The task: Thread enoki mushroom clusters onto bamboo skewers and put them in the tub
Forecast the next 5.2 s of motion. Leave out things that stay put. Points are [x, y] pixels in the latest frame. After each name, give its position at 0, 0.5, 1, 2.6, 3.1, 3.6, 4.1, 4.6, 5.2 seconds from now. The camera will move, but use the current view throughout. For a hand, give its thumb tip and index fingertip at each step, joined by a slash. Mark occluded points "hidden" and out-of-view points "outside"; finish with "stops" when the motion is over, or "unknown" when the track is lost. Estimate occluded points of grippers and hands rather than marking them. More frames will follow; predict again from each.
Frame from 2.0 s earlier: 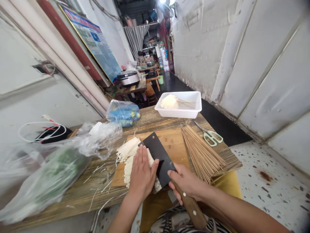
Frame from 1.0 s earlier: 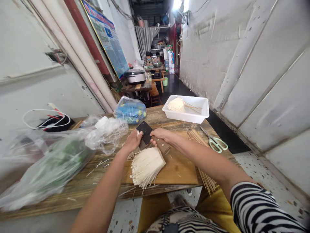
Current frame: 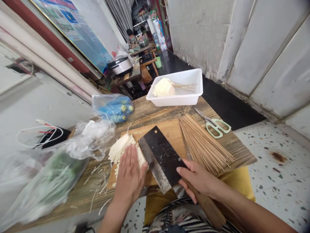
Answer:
cleaver with wooden handle: [167, 165] [163, 163] [158, 164] [123, 140] [164, 160] [167, 162] [166, 162] [165, 163] [158, 161]
enoki mushroom slice: hidden hidden hidden [111, 147] [118, 148] stops
left hand: [144, 164]/[135, 146] [142, 163]/[136, 146] [143, 162]/[135, 146] [119, 133]/[125, 136] [118, 143]/[111, 134] [142, 164]/[134, 147] [143, 163]/[135, 147] stops
right hand: [175, 170]/[180, 174] [169, 168]/[173, 172] [163, 171]/[167, 175] [114, 139]/[118, 139] [172, 165]/[178, 169] [176, 166]/[180, 171] [176, 168]/[180, 173] [175, 169]/[178, 175] [164, 166]/[168, 170]

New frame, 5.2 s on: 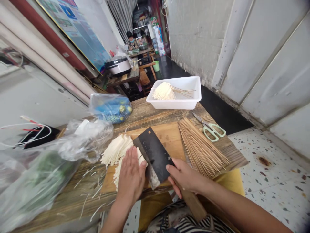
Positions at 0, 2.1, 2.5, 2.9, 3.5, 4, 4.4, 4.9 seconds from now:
cleaver with wooden handle: [159, 162] [164, 154] [167, 163] [167, 162] [167, 164] [167, 164] [167, 165] [164, 167]
left hand: [143, 163]/[136, 147] [116, 142]/[105, 132] [146, 168]/[140, 150] [128, 176]/[132, 168] [145, 164]/[136, 147] stops
right hand: [165, 167]/[168, 171] [171, 157]/[177, 162] [175, 166]/[179, 171] [176, 166]/[179, 171] [178, 167]/[181, 172] [177, 169]/[181, 174] [175, 170]/[180, 176] [171, 173]/[174, 178]

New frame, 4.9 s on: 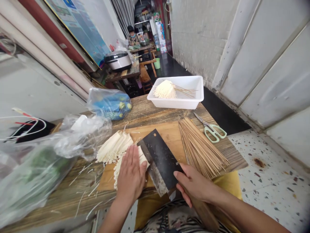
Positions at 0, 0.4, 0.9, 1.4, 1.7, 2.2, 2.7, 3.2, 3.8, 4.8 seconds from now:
cleaver with wooden handle: [165, 167] [159, 167] [151, 168] [96, 141] [107, 139] [155, 135] [170, 158] [168, 160] [165, 165] [117, 151]
enoki mushroom slice: hidden [128, 167] [127, 169] [54, 144] [95, 141] [114, 147] [114, 147] [114, 147] [114, 147] hidden
enoki mushroom slice: hidden hidden hidden hidden hidden [132, 165] [132, 165] [132, 165] [132, 165] [86, 158]
left hand: [143, 162]/[137, 146] [143, 161]/[136, 146] [143, 162]/[136, 146] [91, 132]/[82, 114] [105, 132]/[105, 127] [114, 133]/[111, 129] [151, 162]/[139, 146] [147, 161]/[138, 146] unknown
right hand: [171, 173]/[175, 178] [165, 173]/[168, 177] [155, 178]/[157, 181] [106, 154]/[108, 159] [106, 140]/[106, 144] [161, 138]/[165, 142] [178, 163]/[182, 167] [179, 165]/[182, 169] [172, 171]/[174, 174] [122, 162]/[132, 168]

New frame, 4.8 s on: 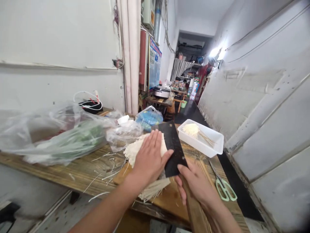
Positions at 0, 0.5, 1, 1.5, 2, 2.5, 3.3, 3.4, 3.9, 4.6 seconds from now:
cleaver with wooden handle: [173, 155] [152, 142] [192, 177] [189, 186] [186, 187] [186, 188] [185, 187] [185, 187] [182, 183] [176, 191]
enoki mushroom slice: [144, 149] [139, 142] [139, 150] stops
right hand: [175, 164]/[176, 172] [152, 140]/[151, 142] [198, 183]/[199, 190] [196, 196]/[197, 203] [193, 197]/[194, 205] [194, 201]/[196, 205] [193, 201]/[196, 206] [193, 201]/[195, 206] [188, 194]/[190, 198] [177, 199]/[178, 203]

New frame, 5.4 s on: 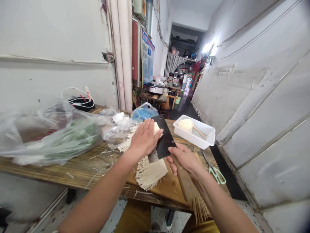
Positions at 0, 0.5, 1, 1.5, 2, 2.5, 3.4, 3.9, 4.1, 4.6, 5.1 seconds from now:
cleaver with wooden handle: [165, 142] [177, 157] [187, 169] [186, 172] [183, 173] [182, 172] [181, 172] [178, 169] [179, 172] [179, 173] [177, 176]
enoki mushroom slice: [141, 136] [132, 138] [136, 145] stops
left hand: [161, 130]/[153, 121] [141, 135]/[140, 133] [143, 134]/[140, 131] [162, 182]/[165, 156] [161, 173]/[161, 153] [162, 162]/[157, 151] [162, 169]/[161, 154] stops

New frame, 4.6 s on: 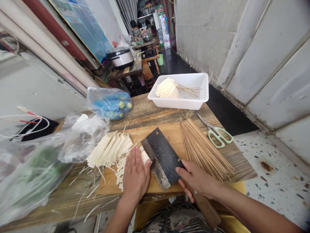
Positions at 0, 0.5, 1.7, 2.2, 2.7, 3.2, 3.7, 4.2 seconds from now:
cleaver with wooden handle: [166, 162] [164, 167] [104, 169] [99, 145] [165, 157] [169, 158] [170, 158] [168, 158]
enoki mushroom slice: [133, 164] [133, 164] [78, 160] [94, 146] [105, 150] stops
left hand: [148, 161]/[138, 147] [147, 161]/[138, 146] [104, 138]/[92, 123] [108, 133]/[107, 130] [107, 134]/[105, 129] [152, 163]/[139, 148] [151, 163]/[141, 147] [150, 162]/[141, 146]
right hand: [174, 170]/[178, 174] [169, 172]/[173, 176] [107, 183]/[116, 182] [88, 142]/[96, 141] [175, 160]/[180, 166] [178, 162]/[183, 165] [182, 162]/[185, 165] [178, 163]/[180, 166]

